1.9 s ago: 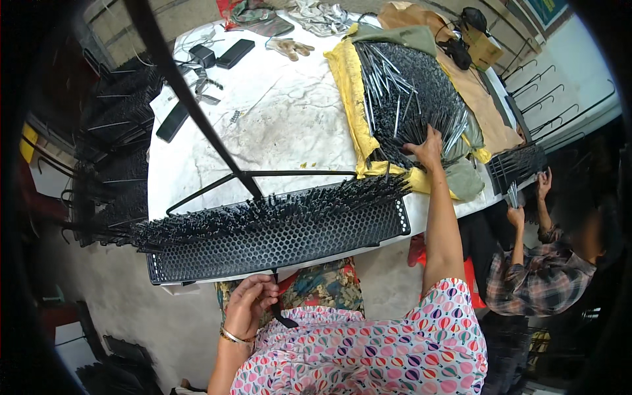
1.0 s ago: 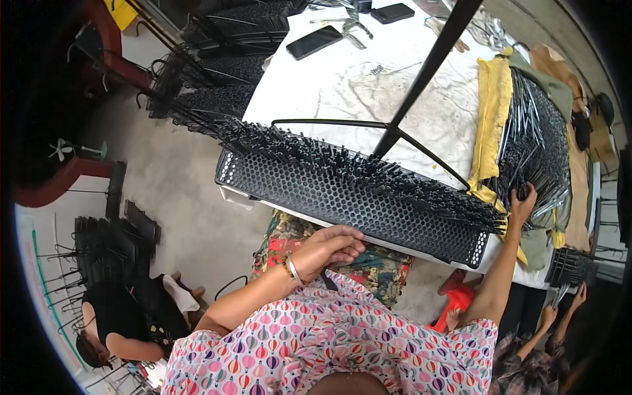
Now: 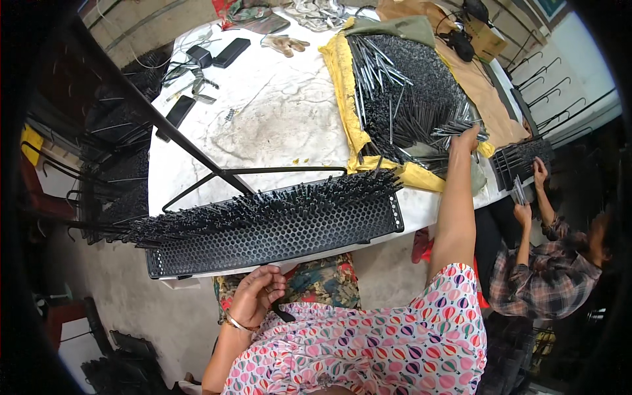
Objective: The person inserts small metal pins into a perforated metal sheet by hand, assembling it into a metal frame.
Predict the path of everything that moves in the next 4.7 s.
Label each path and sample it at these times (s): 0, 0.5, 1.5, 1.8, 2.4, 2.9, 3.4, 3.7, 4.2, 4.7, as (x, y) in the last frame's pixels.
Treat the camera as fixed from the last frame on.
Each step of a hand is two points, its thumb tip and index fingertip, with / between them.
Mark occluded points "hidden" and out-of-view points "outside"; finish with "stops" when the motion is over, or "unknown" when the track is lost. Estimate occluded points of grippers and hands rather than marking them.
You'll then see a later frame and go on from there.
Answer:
bundle of silver metal pins: (457, 126) (458, 126) (290, 278) (280, 280) (277, 287) (268, 280) (250, 267) stops
left hand: (268, 274)/(276, 270) (274, 277)/(283, 272) (274, 288)/(310, 295) (290, 304)/(304, 300) (297, 309)/(307, 310) (289, 303)/(295, 300) (269, 280)/(280, 280) (273, 279)/(280, 275) (272, 277)/(279, 270) (266, 276)/(273, 268)
right hand: (478, 124)/(471, 124) (470, 113)/(465, 113) (285, 266)/(284, 263) (269, 285)/(270, 273) (268, 301)/(266, 285) (258, 297)/(255, 275) (264, 283)/(265, 280) (271, 281)/(270, 281) (274, 292)/(271, 279) (285, 288)/(286, 272)

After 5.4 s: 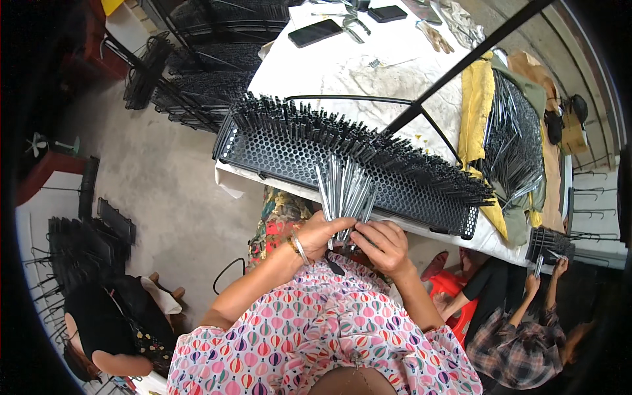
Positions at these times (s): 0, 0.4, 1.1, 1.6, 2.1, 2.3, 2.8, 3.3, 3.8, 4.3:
bundle of silver metal pins: (344, 199) (327, 197) (321, 195) stops
thin metal pin: (366, 209) (364, 175) (258, 110) hidden hidden hidden hidden hidden hidden hidden
left hand: (353, 221)/(358, 216) (339, 220)/(345, 214) (333, 217)/(339, 213) (332, 217)/(339, 212) (331, 213)/(340, 207) (333, 212)/(341, 206) stops
right hand: (364, 245)/(356, 234) (382, 172)/(386, 158) (263, 109)/(265, 97) (261, 116)/(252, 102) (352, 212)/(347, 197) (345, 243)/(332, 233) (348, 245)/(335, 235) (350, 232)/(342, 224) (352, 231)/(346, 220) (347, 202)/(351, 197)

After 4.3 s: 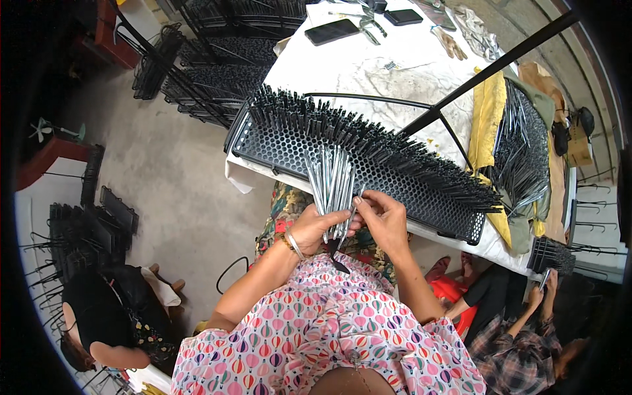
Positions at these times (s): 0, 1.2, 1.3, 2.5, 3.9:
thin metal pin: (353, 213) (356, 199) (355, 199) (290, 115) hidden
right hand: (359, 202)/(362, 197) (357, 242)/(349, 231) (357, 241)/(349, 230) (300, 112)/(302, 98) (360, 226)/(357, 208)

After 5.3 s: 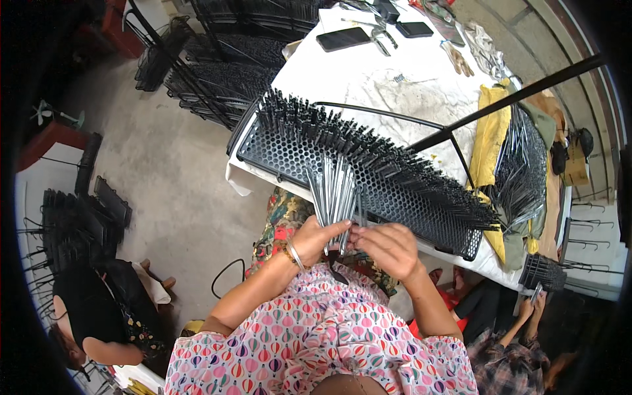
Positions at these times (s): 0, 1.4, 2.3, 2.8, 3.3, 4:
few thin metal pins: hidden hidden (359, 217) (382, 208) (378, 210) (347, 141)
right hand: (370, 247)/(365, 237) (362, 138)/(361, 126) (357, 251)/(346, 240) (403, 220)/(408, 208) (404, 196)/(401, 189) (364, 140)/(368, 128)

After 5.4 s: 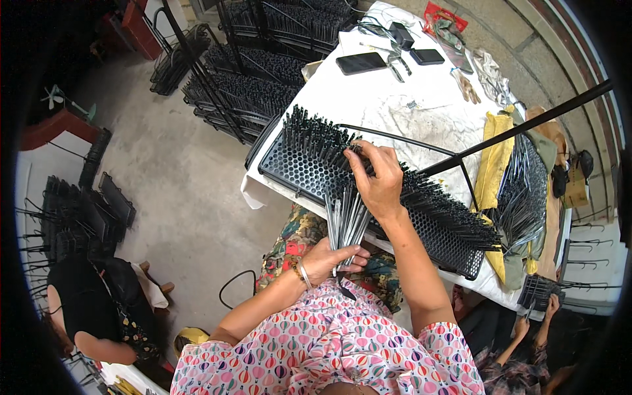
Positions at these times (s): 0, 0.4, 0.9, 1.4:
right hand: (352, 155)/(357, 144) (346, 161)/(346, 145) (374, 160)/(375, 148) (387, 237)/(386, 228)

